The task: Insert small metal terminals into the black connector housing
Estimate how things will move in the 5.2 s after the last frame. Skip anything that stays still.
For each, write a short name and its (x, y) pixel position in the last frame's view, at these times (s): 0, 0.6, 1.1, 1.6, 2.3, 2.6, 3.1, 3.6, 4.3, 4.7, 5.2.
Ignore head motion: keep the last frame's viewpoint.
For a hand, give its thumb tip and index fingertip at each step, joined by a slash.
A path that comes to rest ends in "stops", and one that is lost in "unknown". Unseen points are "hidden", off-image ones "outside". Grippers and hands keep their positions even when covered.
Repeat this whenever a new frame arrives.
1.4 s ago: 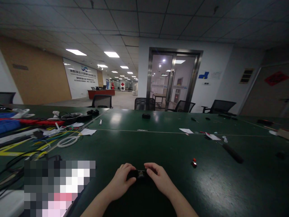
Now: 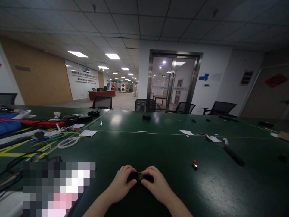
small metal terminal: (140, 176) (141, 177) (141, 176) (141, 175) (146, 167) (150, 163) (155, 159) (157, 158) (161, 155) stops
right hand: (142, 181)/(140, 176) (143, 181)/(140, 177) (143, 181)/(140, 177) (143, 179)/(141, 175) (147, 170)/(145, 165) (151, 166)/(149, 161) (156, 161)/(155, 155) (159, 159)/(158, 155) (164, 157)/(162, 154) stops

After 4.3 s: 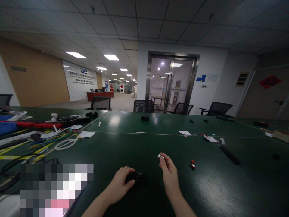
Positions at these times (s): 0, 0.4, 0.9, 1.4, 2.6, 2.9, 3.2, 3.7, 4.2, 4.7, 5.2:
small metal terminal: (159, 156) (160, 156) (159, 156) (158, 157) (150, 160) (144, 167) (139, 176) stops
right hand: (162, 157)/(160, 154) (162, 157)/(161, 153) (161, 158)/(160, 154) (160, 159)/(159, 154) (152, 163)/(151, 158) (146, 169)/(144, 163) (142, 179)/(138, 174) (142, 179)/(138, 175) (142, 181)/(138, 176) (148, 175)/(144, 168) (144, 183)/(141, 171)

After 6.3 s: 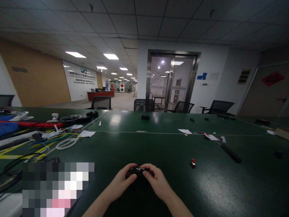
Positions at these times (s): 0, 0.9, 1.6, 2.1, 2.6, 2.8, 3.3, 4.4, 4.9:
small metal terminal: (140, 170) (140, 169) (139, 171) (139, 171) (140, 171) (140, 171) (141, 170) (147, 162) (149, 160)
right hand: (144, 172)/(140, 169) (142, 173)/(141, 164) (142, 172)/(138, 167) (141, 172)/(138, 169) (141, 173)/(139, 170) (141, 173)/(138, 170) (142, 172)/(140, 169) (148, 164)/(147, 159) (151, 161)/(150, 156)

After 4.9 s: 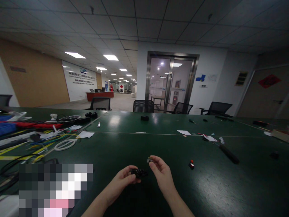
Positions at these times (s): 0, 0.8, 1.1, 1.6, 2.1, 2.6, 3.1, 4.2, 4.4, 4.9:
small metal terminal: (149, 160) (152, 158) (153, 158) (154, 157) (154, 158) (153, 158) (148, 161) (140, 175) stops
left hand: (136, 175)/(138, 169) (136, 175)/(138, 169) (136, 175)/(139, 169) (136, 175)/(138, 169) (135, 174)/(138, 169) (134, 175)/(137, 169) (136, 175)/(138, 169) (137, 175)/(139, 169) (137, 176)/(138, 169) (133, 182)/(135, 171)
right hand: (150, 162)/(149, 157) (153, 159)/(152, 155) (155, 159)/(153, 155) (155, 158)/(154, 154) (156, 158)/(154, 154) (154, 159)/(154, 154) (149, 163)/(147, 158) (141, 178)/(139, 173) (142, 178)/(139, 172) (142, 182)/(138, 173)

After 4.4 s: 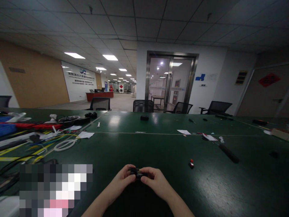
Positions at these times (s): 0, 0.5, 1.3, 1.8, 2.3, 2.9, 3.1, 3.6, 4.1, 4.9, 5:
small metal terminal: (140, 174) (138, 176) (138, 178) (139, 175) (138, 175) (138, 176) (138, 176) (138, 175) (143, 165) (154, 158) (155, 158)
left hand: (136, 176)/(137, 169) (132, 181)/(135, 171) stops
right hand: (141, 178)/(138, 172) (141, 182)/(137, 173) (142, 184)/(138, 175) (141, 185)/(138, 172) (141, 180)/(138, 174) (140, 181)/(138, 176) (141, 180)/(138, 176) (141, 179)/(138, 175) (145, 168)/(142, 164) (155, 158)/(154, 154) (157, 158)/(155, 154)

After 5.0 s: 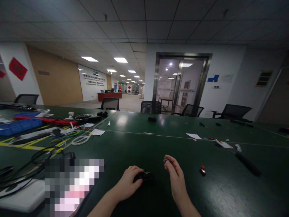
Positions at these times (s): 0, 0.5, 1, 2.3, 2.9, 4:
small metal terminal: (165, 160) (169, 159) (168, 159) (154, 165) (146, 177) (147, 177)
right hand: (167, 160)/(165, 156) (170, 160)/(170, 155) (171, 159)/(170, 156) (155, 167)/(154, 163) (148, 180)/(145, 175) (150, 180)/(147, 177)

